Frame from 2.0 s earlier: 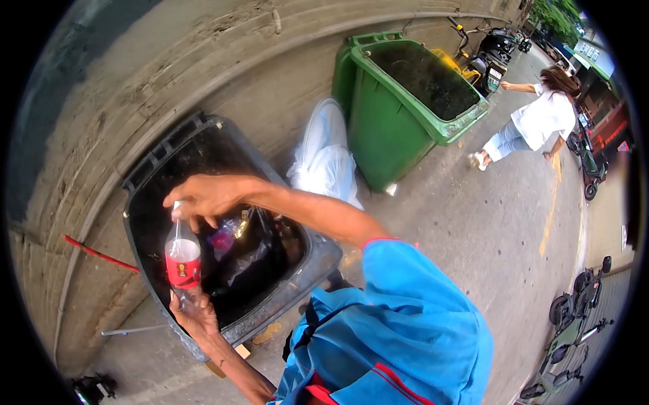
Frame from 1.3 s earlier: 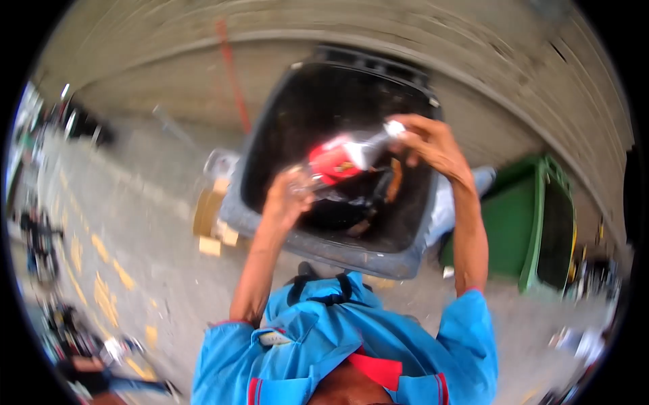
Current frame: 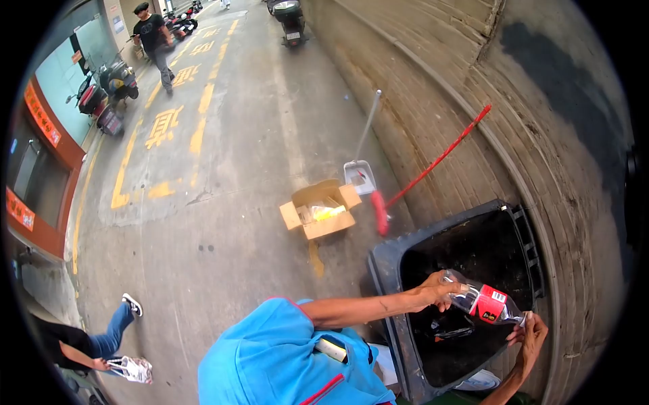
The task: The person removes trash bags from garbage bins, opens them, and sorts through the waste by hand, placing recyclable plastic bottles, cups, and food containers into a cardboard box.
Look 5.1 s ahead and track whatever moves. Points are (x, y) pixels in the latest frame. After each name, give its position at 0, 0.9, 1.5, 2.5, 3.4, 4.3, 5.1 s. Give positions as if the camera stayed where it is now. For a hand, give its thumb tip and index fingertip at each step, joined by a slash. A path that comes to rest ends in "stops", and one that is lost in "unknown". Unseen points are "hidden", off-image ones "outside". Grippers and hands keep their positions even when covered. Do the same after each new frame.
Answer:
clear plastic bottle with red label: (487, 303) (400, 188) (323, 205) stops
clear water bottle with green label: hidden hidden hidden hidden hidden (455, 314) (440, 231)
black plastic trash bag: (451, 322) (451, 322) (448, 332) (459, 326) (468, 328) (459, 330) (443, 318)
left hand: (464, 285)/(458, 286) (450, 301)/(447, 301) (446, 314)/(443, 310) (468, 283)/(461, 284) (491, 288)/(484, 288) (479, 289)/(472, 291) (448, 296)/(447, 303)
right hand: (532, 310)/(522, 315) (442, 164)/(444, 174) (428, 178)/(430, 182) (426, 323)/(426, 321) (422, 260)/(422, 251) (502, 326)/(507, 318) (459, 215)/(464, 209)

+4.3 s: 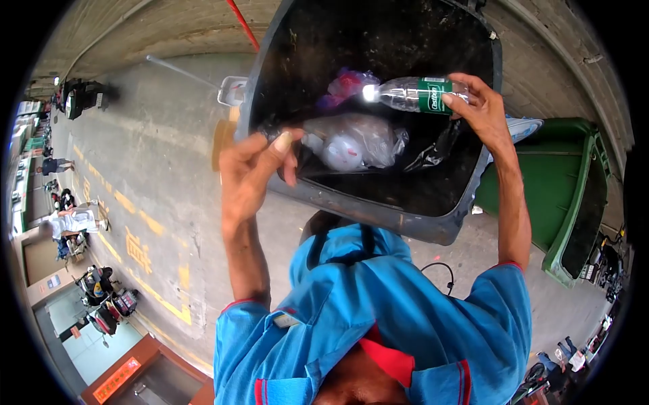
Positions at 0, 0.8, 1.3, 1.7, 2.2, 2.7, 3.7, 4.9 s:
clear water bottle with green label: (421, 95) (312, 54) (239, 135) (236, 157) stops
black plastic trash bag: (390, 152) (293, 167) (275, 157) (290, 164) (345, 144) (392, 143) (316, 152) (377, 165)
clear plastic bag with food container: (360, 140) hidden hidden hidden (343, 156) (347, 148) (405, 120) (358, 78)
left hand: (286, 137)/(297, 139) (290, 167)/(304, 170) (296, 174)/(301, 168) (298, 170)/(305, 178) (289, 147)/(312, 135) (272, 131)/(292, 110) (276, 149)/(290, 125) (326, 146)/(308, 104)
right hand: (442, 102)/(446, 79) (218, 79)/(230, 56) (187, 141)/(188, 121) (169, 114)/(178, 103) (362, 148)/(362, 145) (353, 166)/(360, 156) (475, 78)/(456, 71) outside

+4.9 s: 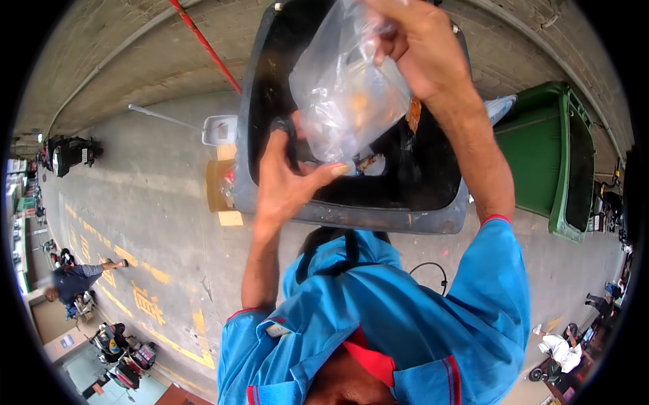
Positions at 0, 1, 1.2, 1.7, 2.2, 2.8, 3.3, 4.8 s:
black plastic trash bag: (380, 167) (376, 172) (374, 187) (385, 190) (380, 184) (297, 128) (312, 147) (349, 182)
clear plastic bag with food container: (350, 91) (325, 117) (357, 91) (550, 134) (516, 236) (425, 225) (409, 225) (409, 225)
small white plastic bag: (332, 168) (332, 168) (332, 168) (332, 168) (316, 170) hidden hidden (369, 167)
left hand: (331, 159)/(306, 124) (305, 153)/(307, 140) (263, 172)/(266, 144) (229, 247)/(235, 152) (184, 185)/(196, 94) (237, 119)/(253, 84) (249, 135)/(245, 88) (234, 241)/(271, 129)
right hand: outside/(355, 1) (305, 14)/(291, 21) outside unknown

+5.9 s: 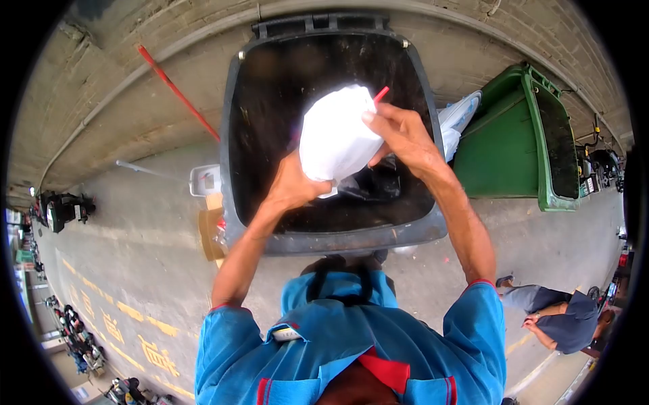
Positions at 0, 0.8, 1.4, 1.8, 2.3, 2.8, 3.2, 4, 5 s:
black plastic trash bag: (365, 184) (352, 191) (352, 181) (350, 161) (332, 211) (343, 196) (344, 180) (277, 163) (237, 161)
small white plastic bag: (337, 135) (329, 136) (323, 143) (307, 163) (317, 165) (325, 146) (319, 133) hidden hidden
plastic drink cup with red straw: (347, 124) (329, 121) (318, 120) (295, 115) (322, 123) (356, 92) (488, 142) (420, 272) (386, 255)
left hand: (334, 181)/(326, 147) (318, 171)/(305, 144) (315, 188)/(307, 162) (316, 173)/(313, 149) (330, 182)/(325, 151) (311, 170)/(319, 167) (300, 165)/(300, 159) (206, 134)/(202, 119) (200, 154)/(192, 130)
right hand: (366, 115)/(359, 113) (356, 126)/(365, 114) (383, 102)/(378, 106) (340, 190)/(333, 176) (303, 142)/(322, 97) (346, 89)/(350, 80) (482, 144)/(490, 128) (413, 271)/(424, 271) (382, 267)/(390, 265)

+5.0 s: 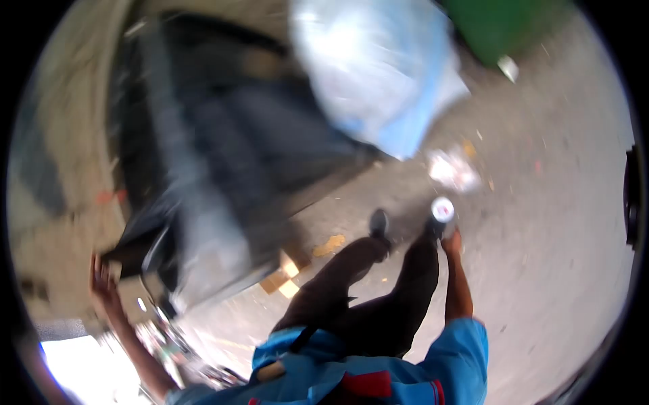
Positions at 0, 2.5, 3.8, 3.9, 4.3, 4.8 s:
black plastic trash bag: (142, 238) (105, 186) (139, 197) (141, 190) (138, 181) (90, 188)
left hand: (94, 263)/(94, 248) (40, 165)/(45, 152) (86, 166)/(95, 162) (84, 165)/(93, 159) (120, 168)/(130, 162) (69, 184)/(76, 179)
right hand: (444, 234)/(455, 224) (79, 217)/(95, 213) (180, 218)/(186, 181) (188, 196)/(197, 172) (116, 148)/(125, 136) (73, 146)/(81, 141)

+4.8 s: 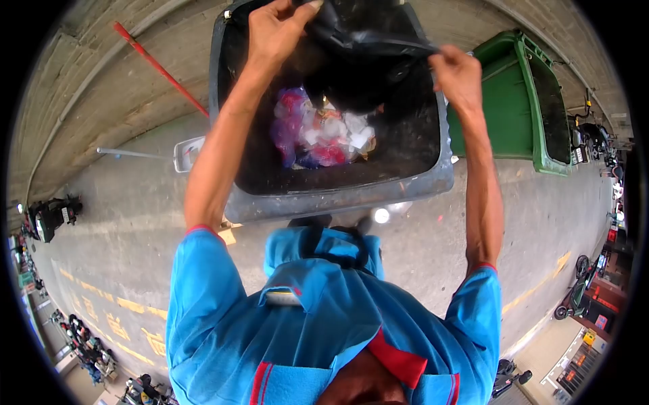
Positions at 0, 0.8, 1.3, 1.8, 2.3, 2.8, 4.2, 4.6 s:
black plastic trash bag: (365, 61) (363, 45) (338, 91) (339, 76) (361, 58) (341, 51) (305, 153) (531, 219)
left hand: (317, 2)/(314, 6) (302, 30)/(290, 43) (315, 42)/(296, 52) (288, 14)/(275, 42) outside outside/(279, 10) (209, 67)/(235, 31) (446, 281)/(457, 268)
right hand: (426, 55)/(424, 59) (431, 52)/(432, 60) (384, 80)/(391, 79) (400, 43)/(400, 61) (448, 51)/(446, 72) (365, 138)/(360, 118) (455, 103)/(421, 103) (575, 222)/(579, 212)

